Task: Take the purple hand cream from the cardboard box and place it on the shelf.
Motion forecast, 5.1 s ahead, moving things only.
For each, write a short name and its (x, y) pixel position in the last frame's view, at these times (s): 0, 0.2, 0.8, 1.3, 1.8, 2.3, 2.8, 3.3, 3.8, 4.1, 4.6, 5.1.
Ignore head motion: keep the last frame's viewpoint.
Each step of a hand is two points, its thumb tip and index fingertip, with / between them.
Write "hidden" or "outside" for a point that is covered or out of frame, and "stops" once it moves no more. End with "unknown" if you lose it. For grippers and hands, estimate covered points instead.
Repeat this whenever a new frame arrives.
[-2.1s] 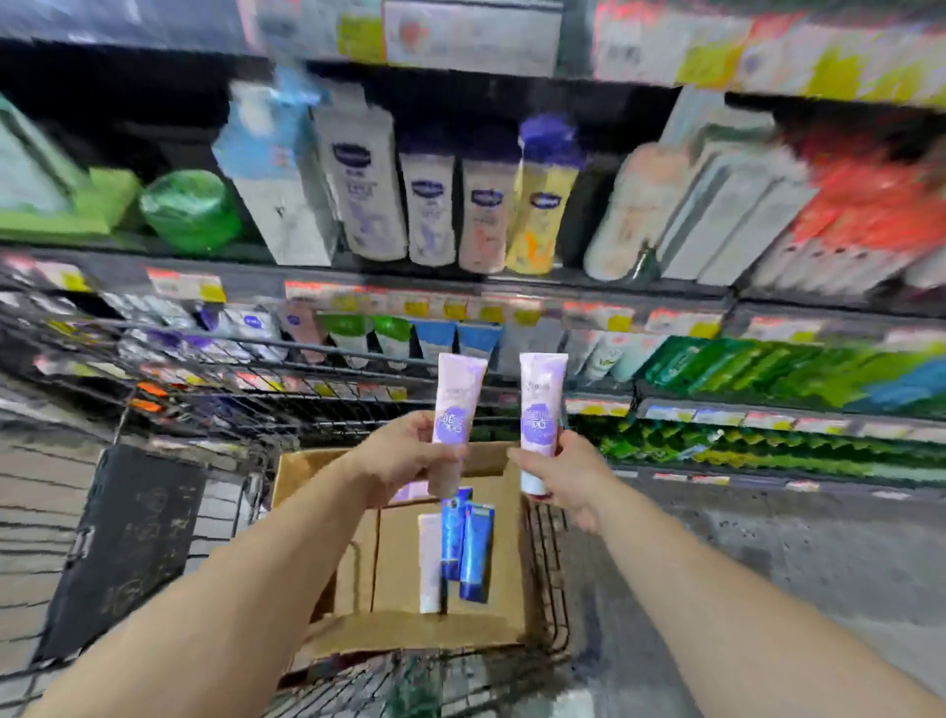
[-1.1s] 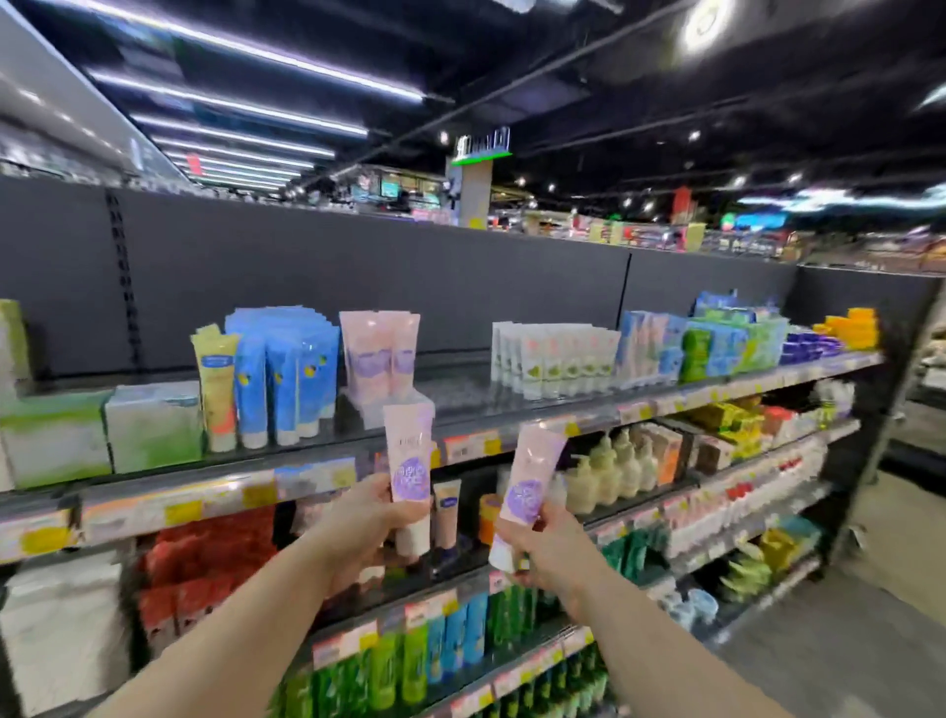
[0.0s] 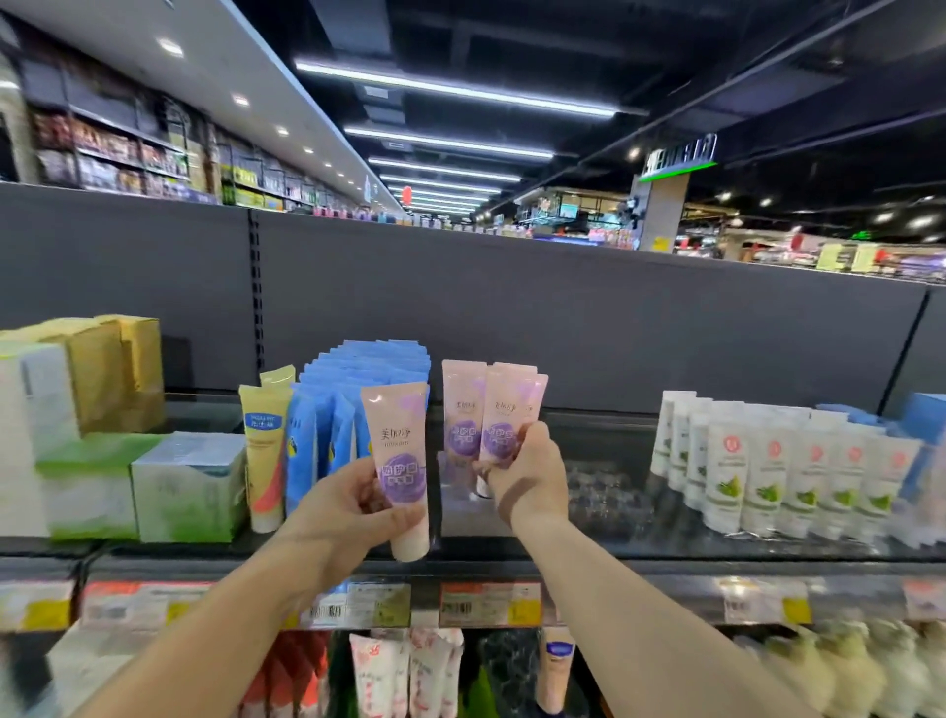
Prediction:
purple hand cream tube: (401, 469) (412, 472) (465, 426) (493, 425) (472, 439) stops
left hand: (420, 512)/(419, 478) (430, 512)/(428, 484) (483, 460)/(481, 438) (441, 504)/(458, 478) (437, 516)/(456, 492) (441, 517)/(452, 489) outside/(343, 664) outside outside outside outside outside
right hand: (482, 456)/(508, 439) (499, 437)/(495, 447) (458, 492)/(467, 463) (470, 470)/(490, 454) (459, 484)/(492, 464) (471, 488)/(488, 480) (389, 708)/(412, 648) outside outside outside outside outside

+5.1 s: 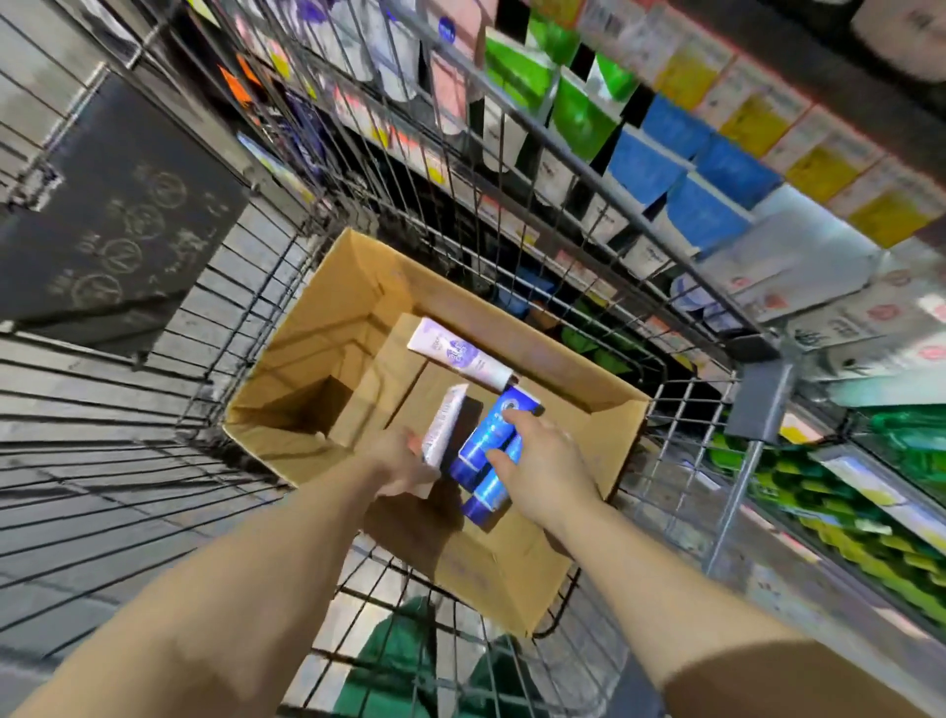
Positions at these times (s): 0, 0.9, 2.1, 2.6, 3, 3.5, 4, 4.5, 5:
purple hand cream tube: (440, 429) (524, 398) outside hidden hidden hidden hidden hidden hidden
left hand: (435, 473)/(415, 448) (481, 364)/(487, 372) unknown
right hand: (492, 446)/(504, 408) (517, 430)/(525, 416) outside unknown

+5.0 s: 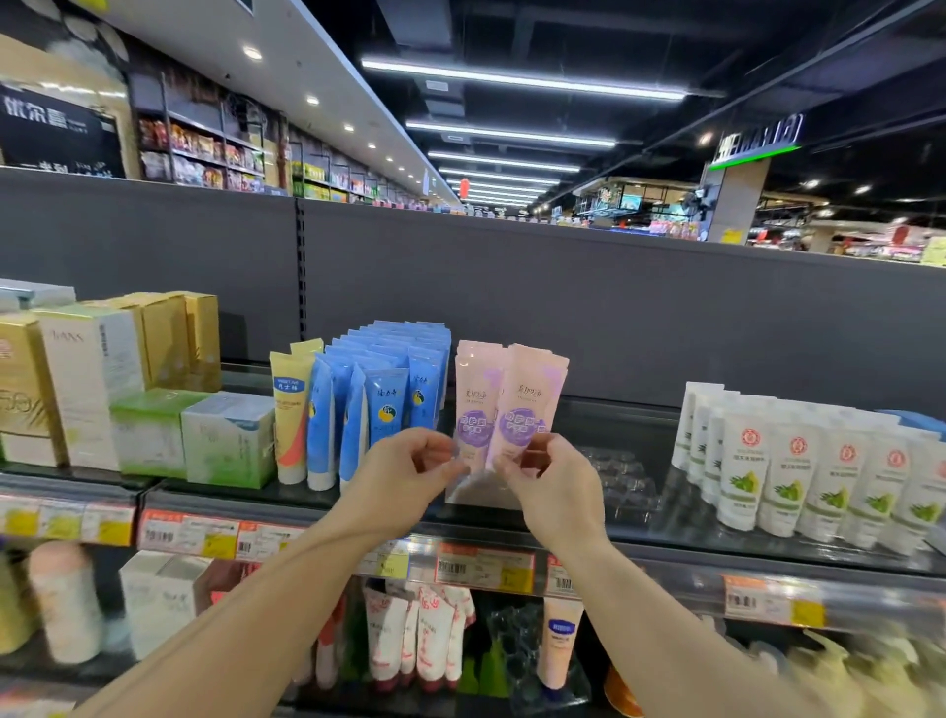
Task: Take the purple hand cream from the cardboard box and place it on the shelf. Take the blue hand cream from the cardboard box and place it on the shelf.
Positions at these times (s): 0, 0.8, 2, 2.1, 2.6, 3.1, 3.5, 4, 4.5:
purple hand cream tube: (523, 413) (505, 429) stops
left hand: (465, 461)/(459, 443) (458, 486)/(462, 462) (375, 532)/(360, 504) (300, 569)/(284, 540) outside outside outside outside outside
right hand: (494, 456)/(511, 446) (500, 465)/(519, 467) (408, 505)/(418, 507) (334, 538)/(346, 529) outside outside outside outside outside

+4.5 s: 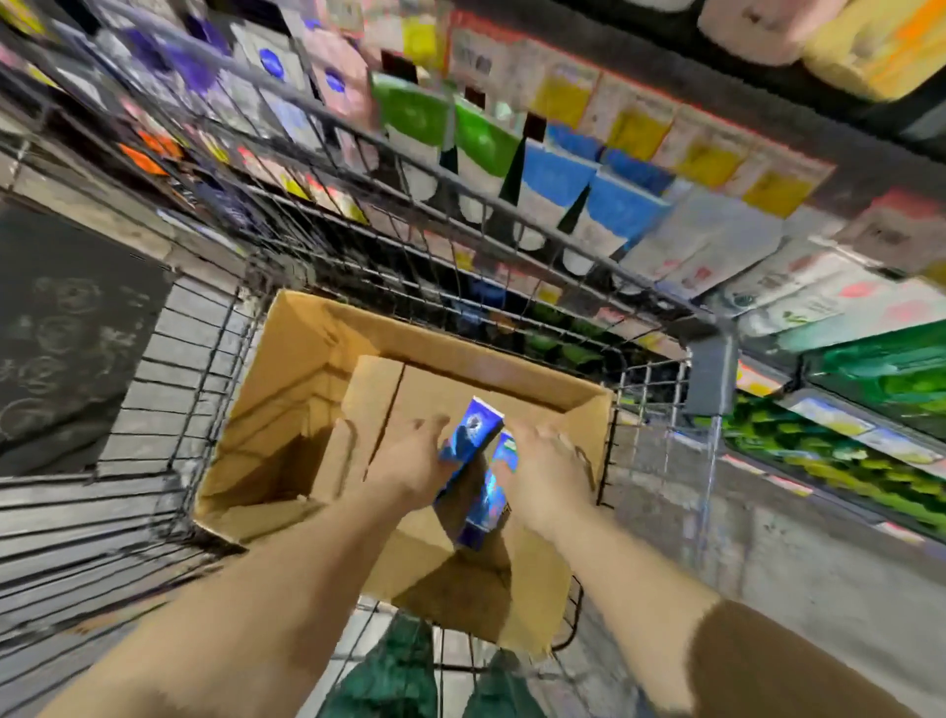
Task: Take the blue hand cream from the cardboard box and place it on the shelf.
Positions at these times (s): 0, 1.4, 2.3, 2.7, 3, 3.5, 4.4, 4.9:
dark blue hand cream tube: (467, 441) (536, 385) outside hidden hidden hidden hidden hidden
dark blue hand cream tube: (491, 496) (480, 480) (928, 419) hidden hidden hidden hidden hidden
left hand: (455, 454)/(443, 412) (488, 534)/(458, 496) outside unknown
right hand: (495, 455)/(508, 414) (514, 408)/(527, 400) outside unknown

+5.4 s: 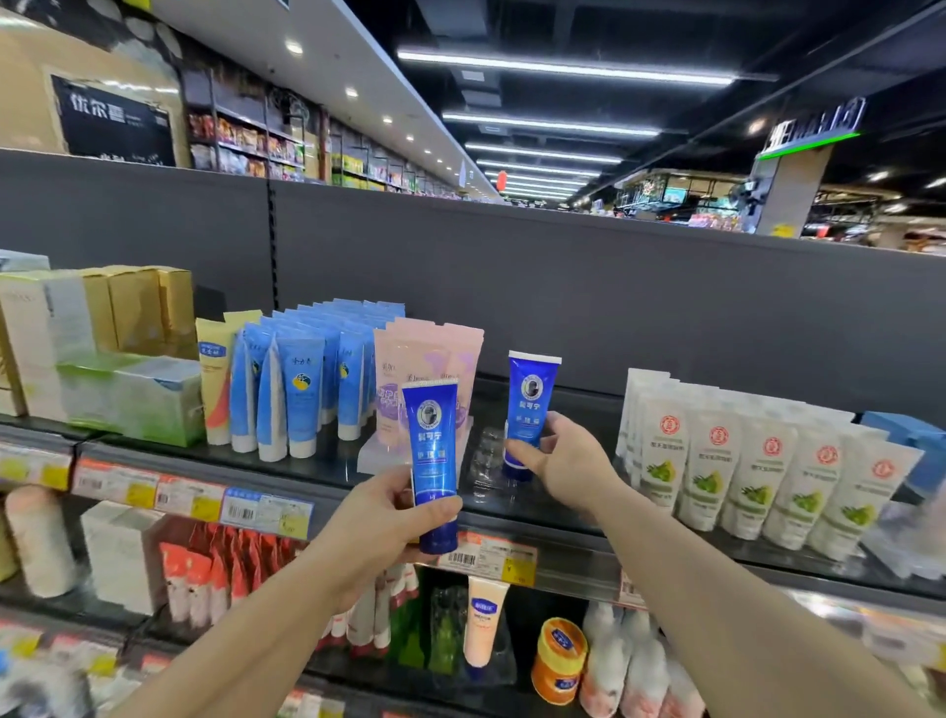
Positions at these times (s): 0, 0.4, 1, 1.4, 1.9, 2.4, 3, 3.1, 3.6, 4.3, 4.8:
dark blue hand cream tube: (433, 463) (473, 456) (498, 449) (642, 410) (598, 430) stops
left hand: (457, 503)/(444, 478) (498, 495)/(481, 472) (522, 499)/(517, 466) (548, 504)/(539, 470) (538, 527)/(522, 464) (539, 529)/(524, 465) (537, 532)/(522, 463) (536, 533)/(522, 464) (535, 534)/(517, 462) (521, 518)/(485, 455) (433, 480)/(413, 446)
right hand: (507, 441)/(524, 416) (507, 449)/(524, 426) (534, 438)/(545, 434) (599, 431)/(624, 416) (569, 451)/(599, 425) (569, 458)/(601, 435) (569, 477)/(600, 442) (573, 481)/(599, 445) (568, 478)/(596, 441) (598, 500)/(623, 448) (560, 503)/(577, 455)

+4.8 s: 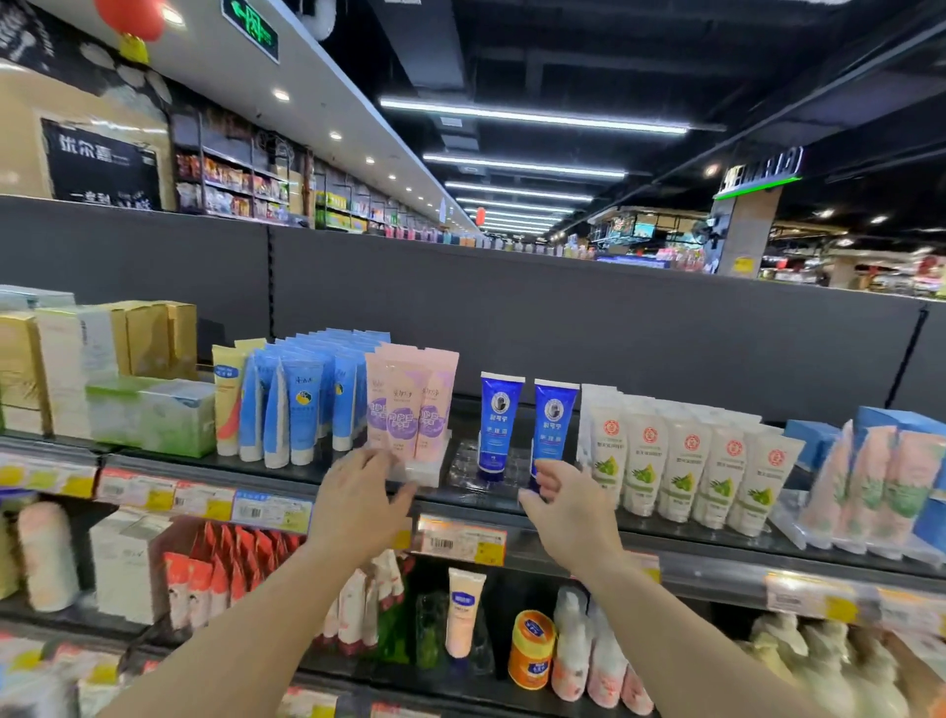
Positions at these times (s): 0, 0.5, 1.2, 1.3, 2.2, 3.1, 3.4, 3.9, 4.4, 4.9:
pink tube with green aloe print: (828, 481) (828, 481) (828, 481) (828, 481) (833, 468) (831, 483) (821, 482) (825, 483) (838, 479) (851, 481)
pink tube with green aloe print: (908, 490) (908, 490) (908, 490) (908, 490) (908, 490) (886, 487) (889, 488) (897, 490) (910, 490) (915, 493)
left hand: (416, 475)/(398, 450) (389, 491)/(371, 452) (607, 518)/(585, 479) (640, 519)/(613, 480) (825, 464)/(793, 442) (902, 429)/(870, 420) (884, 433)/(881, 433) (901, 433)/(876, 419) (885, 405)/(867, 403) (814, 440)/(789, 392)
right hand: (520, 489)/(534, 452) (441, 506)/(450, 473) (700, 531)/(703, 516) (748, 534)/(748, 522) (850, 479)/(845, 467) (908, 432)/(897, 416) (928, 434)/(905, 431) (926, 431)/(904, 427) outside/(925, 414) outside/(942, 430)

